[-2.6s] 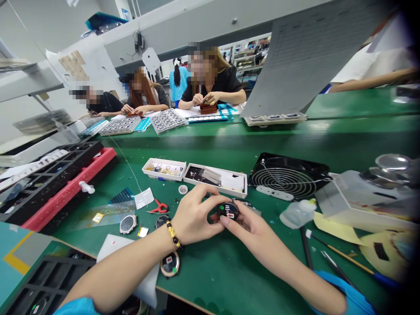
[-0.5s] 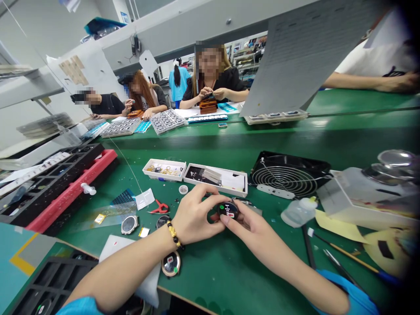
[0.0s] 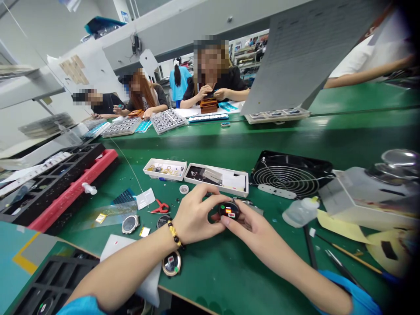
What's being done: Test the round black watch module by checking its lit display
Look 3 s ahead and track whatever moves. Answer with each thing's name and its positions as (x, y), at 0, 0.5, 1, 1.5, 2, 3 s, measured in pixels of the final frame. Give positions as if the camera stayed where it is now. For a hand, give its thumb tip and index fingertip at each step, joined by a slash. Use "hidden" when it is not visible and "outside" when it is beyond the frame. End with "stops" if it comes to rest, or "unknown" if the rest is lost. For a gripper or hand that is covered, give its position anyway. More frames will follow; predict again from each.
right hand: (220, 214)/(217, 205) (219, 212)/(217, 205) (219, 214)/(217, 204) (220, 212)/(217, 205) (219, 213)/(217, 206) (232, 204)/(221, 197)

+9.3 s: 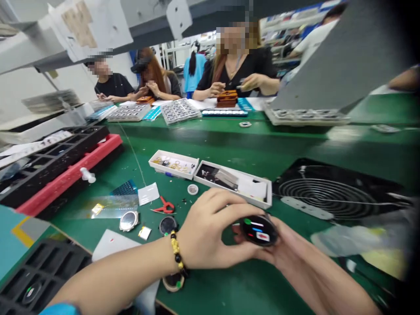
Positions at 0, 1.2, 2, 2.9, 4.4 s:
round black watch module: (258, 231) (261, 231) (260, 226) (260, 229) (264, 221)
left hand: (263, 242)/(265, 213) (252, 236)/(281, 215) (254, 240)/(275, 209) (245, 234)/(277, 216) (254, 234)/(257, 203)
right hand: (277, 219)/(250, 227) (272, 235)/(264, 223) (268, 237)/(261, 217) (269, 233)/(255, 215) (298, 220)/(257, 205)

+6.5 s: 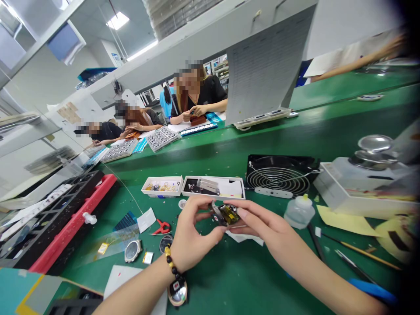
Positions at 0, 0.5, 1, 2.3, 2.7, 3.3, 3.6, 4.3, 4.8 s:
round black watch module: (226, 214) (225, 222) (220, 217) (222, 221) (221, 221) (220, 222) (223, 220) stops
left hand: (223, 227)/(217, 203) (221, 229)/(225, 213) (220, 226)/(217, 207) (222, 230)/(221, 209) (217, 226)/(219, 207) (221, 228)/(219, 209) (218, 230)/(226, 207) stops
right hand: (237, 206)/(223, 204) (235, 209)/(222, 206) (231, 210)/(225, 219) (233, 213)/(221, 216) (239, 209)/(220, 215) (234, 207)/(221, 220) (235, 209)/(219, 211) (235, 208)/(221, 208) (232, 211)/(218, 210)

